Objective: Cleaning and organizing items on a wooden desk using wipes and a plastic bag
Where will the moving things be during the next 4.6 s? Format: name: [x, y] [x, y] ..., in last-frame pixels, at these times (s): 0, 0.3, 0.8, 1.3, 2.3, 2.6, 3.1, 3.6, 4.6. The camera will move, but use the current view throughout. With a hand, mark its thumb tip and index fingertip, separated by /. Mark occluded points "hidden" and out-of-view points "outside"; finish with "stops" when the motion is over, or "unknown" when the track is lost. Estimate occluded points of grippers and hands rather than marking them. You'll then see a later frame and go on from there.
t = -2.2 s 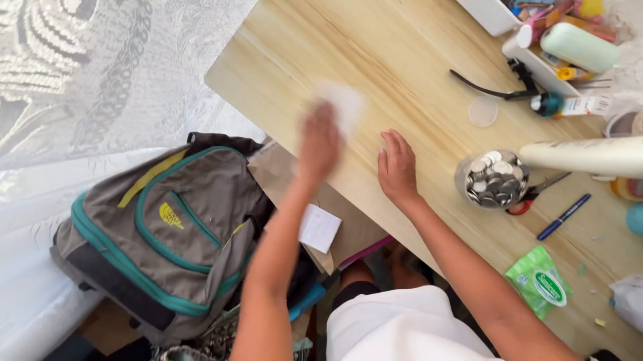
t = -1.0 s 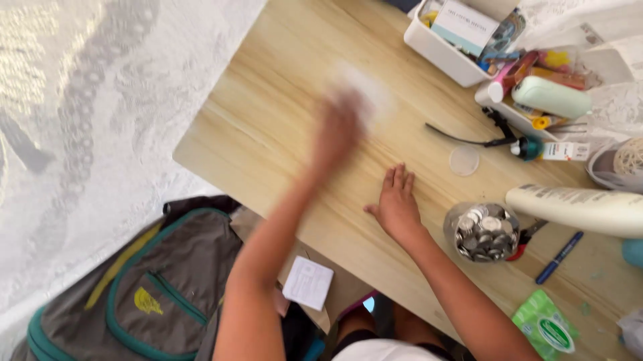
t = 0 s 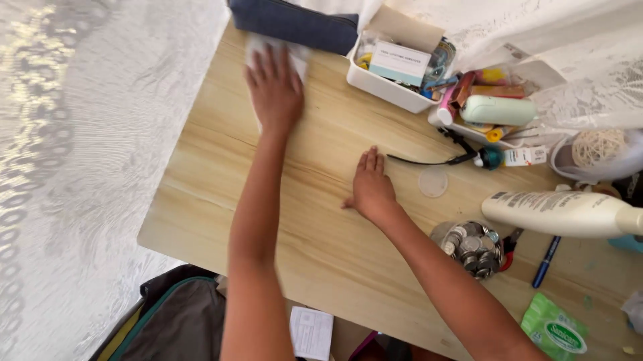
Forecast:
white wet wipe: [277, 62] [349, 105] [342, 127] [423, 151] [365, 211] [352, 229] [153, 220] [328, 249] [487, 309]
black smartwatch: [457, 150] [457, 150] [441, 145] [523, 168] [458, 188] [434, 193] [394, 214] [390, 239] [536, 300]
left hand: [296, 73]/[285, 47] [351, 130]/[350, 102] [362, 150]/[349, 124] [421, 173]/[427, 148] [356, 234]/[356, 212] [368, 250]/[354, 230] [181, 230]/[151, 217] [340, 270]/[329, 248] [480, 325]/[490, 312]
right hand: [342, 209]/[368, 151] [351, 203]/[376, 147] [450, 168]/[450, 170] [538, 159]/[536, 155] [476, 171]/[469, 173] [447, 172]/[442, 176] [393, 204]/[388, 209] [393, 242]/[385, 243] [608, 323]/[591, 323]

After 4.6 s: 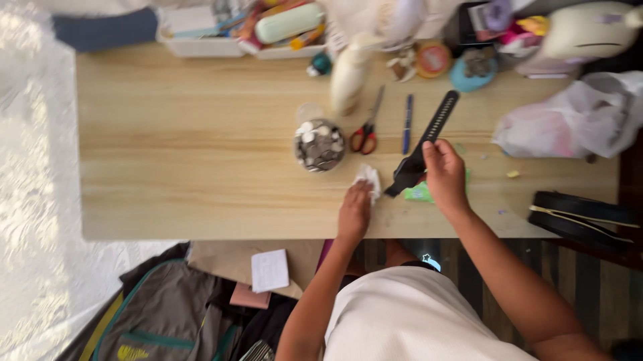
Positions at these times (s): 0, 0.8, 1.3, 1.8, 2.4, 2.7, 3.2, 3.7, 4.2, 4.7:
white wet wipe: [367, 183] [358, 173] [357, 175] [362, 175] [366, 172] [370, 170] [374, 174] [362, 192] stops
black smartwatch: [416, 160] outside [569, 24] [559, 36] [568, 40] stops
blue pen: [408, 124] [408, 124] [408, 124] [408, 124] [407, 111] [383, 93] [388, 101] [402, 71] [328, 43] [260, 75]
red-handled scissors: [368, 128] [368, 128] [368, 128] [368, 128] [368, 128] [368, 122] [378, 118] [390, 112] [329, 88] [268, 70]
cream lotion pump bottle: [350, 75] [350, 75] [350, 75] [350, 75] [350, 75] [350, 75] [350, 75] [349, 51] [256, 31] [202, 46]
left hand: [370, 200]/[375, 186] [372, 190]/[375, 170] [374, 191]/[376, 169] [375, 190]/[379, 168] [373, 190]/[378, 168] [373, 189]/[377, 167] [381, 187]/[378, 170] [356, 76]/[326, 51] [269, 49]/[227, 22] [211, 60]/[170, 35]
right hand: [427, 144]/[422, 152] outside outside [570, 17]/[574, 17] [400, 119]/[412, 114] [368, 103]/[388, 100] [390, 110]/[399, 104] [392, 84]/[387, 86] [328, 54]/[328, 54] [281, 80]/[275, 71]

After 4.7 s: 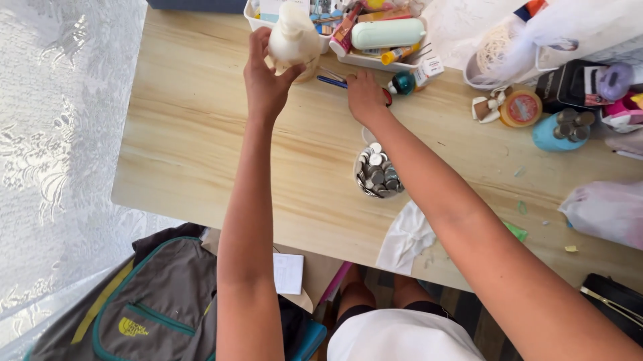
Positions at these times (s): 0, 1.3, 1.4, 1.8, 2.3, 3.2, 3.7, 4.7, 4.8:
blue pen: [335, 82] [340, 109] stops
red-handled scissors: [347, 81] [367, 95] stops
small teal toy figure: [402, 83] [375, 50] [379, 53] [388, 63] [396, 128] outside hidden hidden hidden
translucent white plastic bag: [605, 216] [605, 216] [605, 216] [605, 216] [605, 216] [641, 204] [629, 202] [640, 220] [640, 220]
green Sanicare wipes pack: [515, 232] [515, 232] [515, 232] [515, 232] [515, 232] [515, 232] [515, 232] [500, 247] [514, 245]
left hand: [305, 65]/[272, 31] [325, 125]/[316, 106] [324, 126]/[315, 107] [323, 129]/[317, 114] [414, 141]/[398, 107] outside outside [489, 242]/[491, 221] [492, 251]/[485, 237]
right hand: [355, 93]/[351, 82] [395, 33]/[377, 54] [395, 32]/[372, 61] [401, 38]/[381, 68] [410, 120]/[397, 121] outside [612, 222]/[614, 209] [505, 252]/[534, 225] [512, 256]/[544, 228]

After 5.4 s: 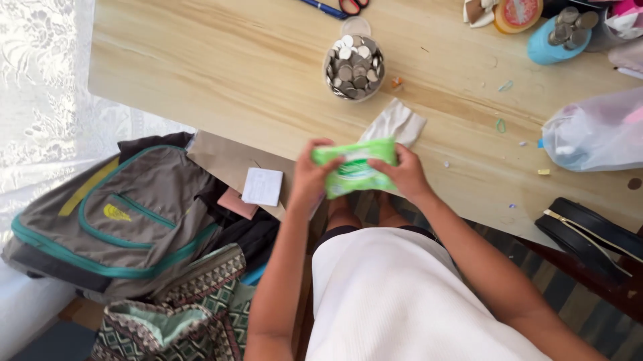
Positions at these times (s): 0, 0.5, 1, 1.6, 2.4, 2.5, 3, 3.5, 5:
translucent white plastic bag: [598, 132] [598, 132] [598, 132] [598, 132] [598, 132] [598, 132] [598, 132] outside outside
green Sanicare wipes pack: [355, 166] [291, 121] stops
left hand: [344, 159]/[331, 143] [277, 101]/[252, 80] [388, 157]/[392, 139] [510, 97]/[529, 85] [518, 179]/[529, 178] [533, 190]/[542, 188] [620, 204]/[635, 195] outside outside
right hand: [374, 159]/[380, 156] [414, 98]/[397, 78] [441, 140]/[434, 133] [528, 193]/[527, 184] [514, 177]/[502, 173] [527, 175]/[521, 179] [607, 181]/[594, 185] outside [628, 256]/[626, 248]

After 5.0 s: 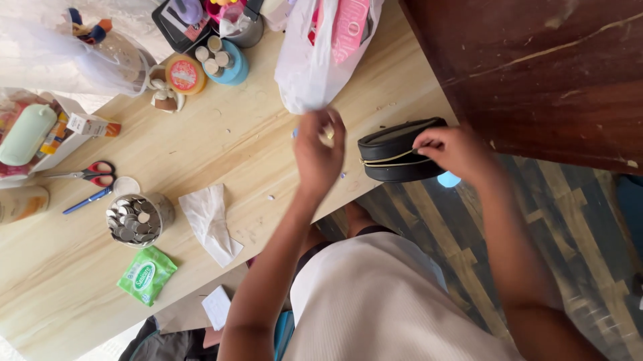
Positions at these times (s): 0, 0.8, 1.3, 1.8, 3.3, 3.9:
black zippered pouch: [404, 151] [409, 153] [418, 145] [415, 146] [428, 129] [123, 145]
left hand: [339, 120]/[330, 116] [372, 187]/[370, 131] [391, 173]/[381, 139] [409, 178]/[405, 153] [409, 151]/[405, 126] [79, 211]/[39, 186]
right hand: [421, 152]/[416, 146] [372, 178]/[365, 172] [436, 144]/[444, 147] [424, 148]/[429, 146] [463, 109]/[449, 104] [147, 89]/[146, 68]

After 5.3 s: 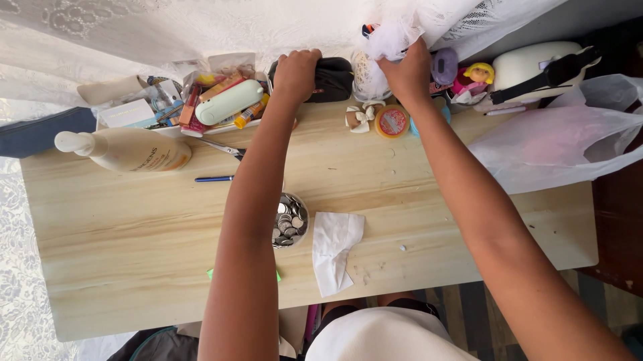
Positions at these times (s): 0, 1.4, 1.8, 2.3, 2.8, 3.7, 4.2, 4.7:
white wet wipe: [336, 249] [336, 249] [336, 249] [336, 249] [345, 238] [318, 172] [396, 177] [299, 136]
translucent white plastic bag: [558, 140] [558, 140] [558, 140] [558, 140] [558, 140] [567, 169] [564, 177] [562, 184]
brown and cream bow: [361, 117] [361, 117] [363, 113] [344, 117] [343, 123] stops
white tulle-wrapped wicker ornament: [380, 62] [374, 79] stops
left hand: [315, 83]/[316, 60] [320, 105]/[332, 91] [358, 120]/[359, 102] [336, 127]/[336, 120] [362, 224]/[351, 209] [331, 178]/[313, 169] [392, 190]/[393, 188] [318, 152]/[299, 141]
right hand: [375, 55]/[397, 30] [364, 159]/[365, 150] [384, 146]/[385, 127] [389, 130]/[385, 115] [435, 193]/[438, 185] outside/[637, 174] unknown

